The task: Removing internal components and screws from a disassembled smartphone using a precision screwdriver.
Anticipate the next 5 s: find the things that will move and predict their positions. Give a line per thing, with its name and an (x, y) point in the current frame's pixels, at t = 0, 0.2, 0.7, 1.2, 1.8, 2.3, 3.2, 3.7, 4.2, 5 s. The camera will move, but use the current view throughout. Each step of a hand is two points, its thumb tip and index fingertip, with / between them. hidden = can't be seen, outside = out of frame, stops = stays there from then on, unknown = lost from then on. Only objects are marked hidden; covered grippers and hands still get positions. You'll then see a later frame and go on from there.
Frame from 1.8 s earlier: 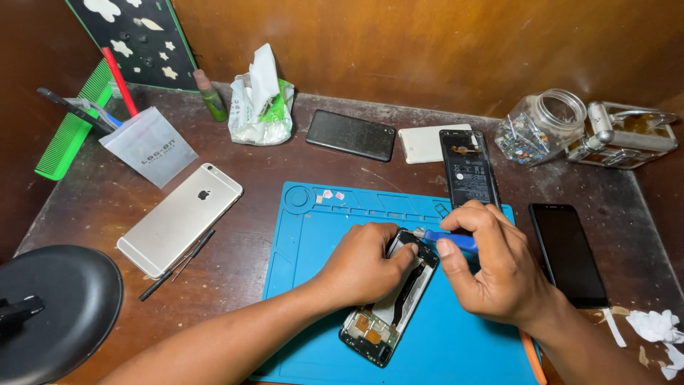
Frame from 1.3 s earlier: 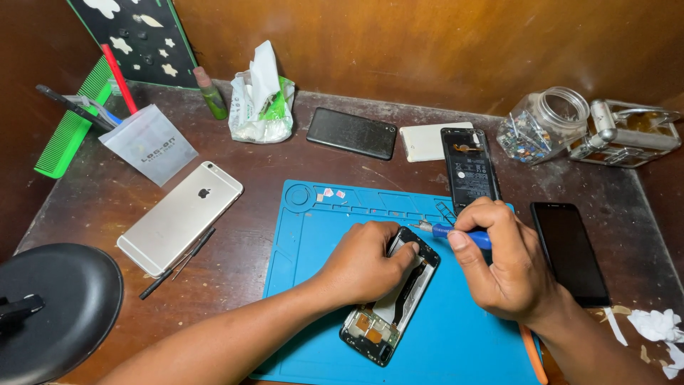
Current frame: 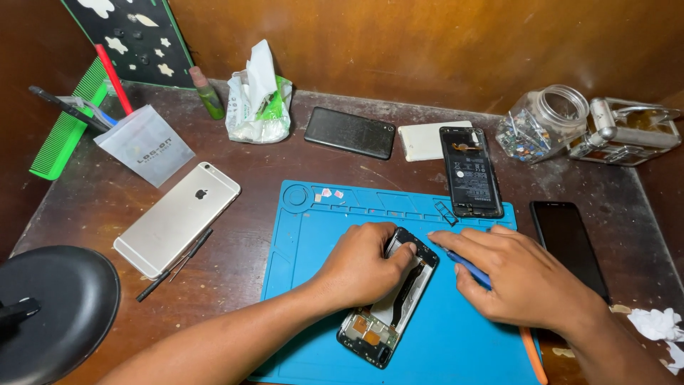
opened smartphone with exposed flex cables: (389, 297) (389, 297) (389, 298) (400, 282) (402, 284) (402, 287) (402, 289) (403, 291) (403, 295) (403, 298)
blue precision screwdriver: (466, 266) (466, 271) (464, 253) (484, 220) (480, 216) (459, 224) (453, 221) stops
left hand: (414, 245)/(391, 263) (414, 245)/(392, 264) (414, 244)/(393, 264) (408, 226)/(405, 244) (409, 226)/(407, 241) (403, 223)/(400, 246) (398, 223)/(406, 245) (398, 224)/(405, 248) stops
right hand: (456, 268)/(430, 238) (459, 275)/(429, 238) (463, 265)/(436, 209) (486, 214)/(474, 212) (472, 219)/(467, 211) (444, 234)/(472, 209) (441, 228)/(458, 204) (440, 228)/(459, 204) (444, 230)/(452, 203) (456, 226)/(448, 209)

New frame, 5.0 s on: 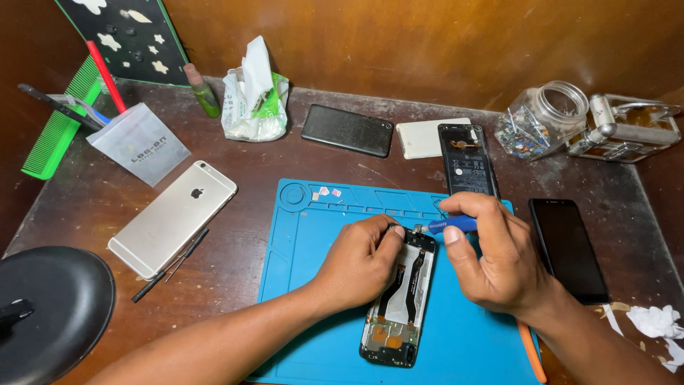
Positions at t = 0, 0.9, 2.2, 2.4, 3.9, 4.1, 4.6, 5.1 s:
right hand: (454, 224)/(446, 207) (449, 227)/(443, 215) (449, 233)/(440, 223) (452, 227)/(442, 219) (446, 242)/(445, 223) (451, 235)/(442, 219) (446, 245)/(450, 217) (455, 237)/(451, 220)

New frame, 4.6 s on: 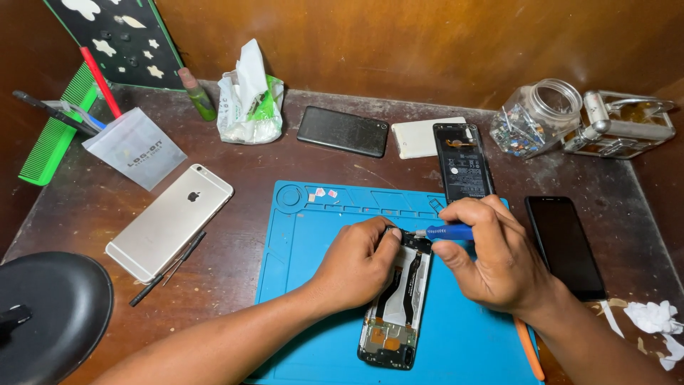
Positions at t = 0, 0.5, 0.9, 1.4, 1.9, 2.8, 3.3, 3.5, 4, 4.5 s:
right hand: (441, 244)/(444, 216) (450, 236)/(446, 219) (445, 240)/(444, 225) (451, 228)/(453, 218) (447, 231)/(444, 219) (446, 235)/(446, 214) (458, 222)/(452, 220) (461, 227)/(456, 219) (454, 221)/(443, 223) (461, 220)/(451, 220)

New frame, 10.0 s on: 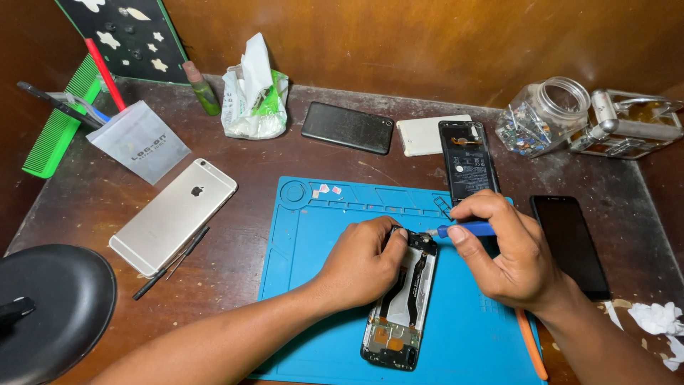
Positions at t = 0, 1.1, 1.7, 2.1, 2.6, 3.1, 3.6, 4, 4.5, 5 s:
blue precision screwdriver: (460, 230) (467, 220) (472, 220) (465, 221) (460, 216) (461, 217) (460, 216) (471, 213) (476, 204) (480, 229)
left hand: (399, 230)/(402, 253) (406, 230)/(400, 257) (399, 227)/(403, 242) (398, 227)/(407, 239) (400, 228)/(409, 238) (400, 228)/(409, 238) (400, 228)/(408, 237) (398, 229)/(407, 239) (399, 237)/(409, 247) (397, 238)/(405, 248)
right hand: (456, 225)/(452, 214) (457, 226)/(470, 205) (470, 218)/(475, 211) (462, 218)/(467, 209) (457, 211)/(460, 202) (457, 213)/(459, 203) (457, 213)/(459, 203) (466, 206)/(470, 198) (468, 198)/(475, 192) (473, 240)/(497, 236)

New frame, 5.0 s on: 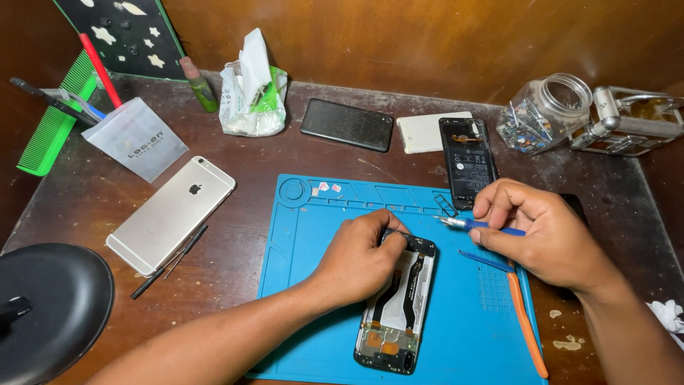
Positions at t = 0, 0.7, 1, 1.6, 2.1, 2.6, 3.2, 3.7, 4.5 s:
opened smartphone with exposed flex cables: (398, 301) (401, 292) (402, 292) (408, 290) (409, 289) (409, 290) (409, 290) (409, 294) (410, 297)
blue precision screwdriver: (481, 227) (473, 214) (485, 214) (457, 225) (457, 223) (454, 228) (448, 238) stops
left hand: (397, 236)/(406, 246) (396, 228)/(407, 235) (399, 229)/(410, 232) (399, 223)/(406, 245) (399, 222)/(401, 247) (401, 222)/(403, 247) (401, 222)/(402, 247) (401, 226)/(405, 249) (402, 230)/(405, 251)
right hand: (474, 237)/(498, 234) (478, 218)/(473, 211) (478, 227)/(472, 206) (449, 236)/(462, 205) (447, 233)/(460, 203) (444, 238)/(454, 210) (434, 248)/(449, 229) (450, 237)/(454, 228) (455, 240)/(445, 226)

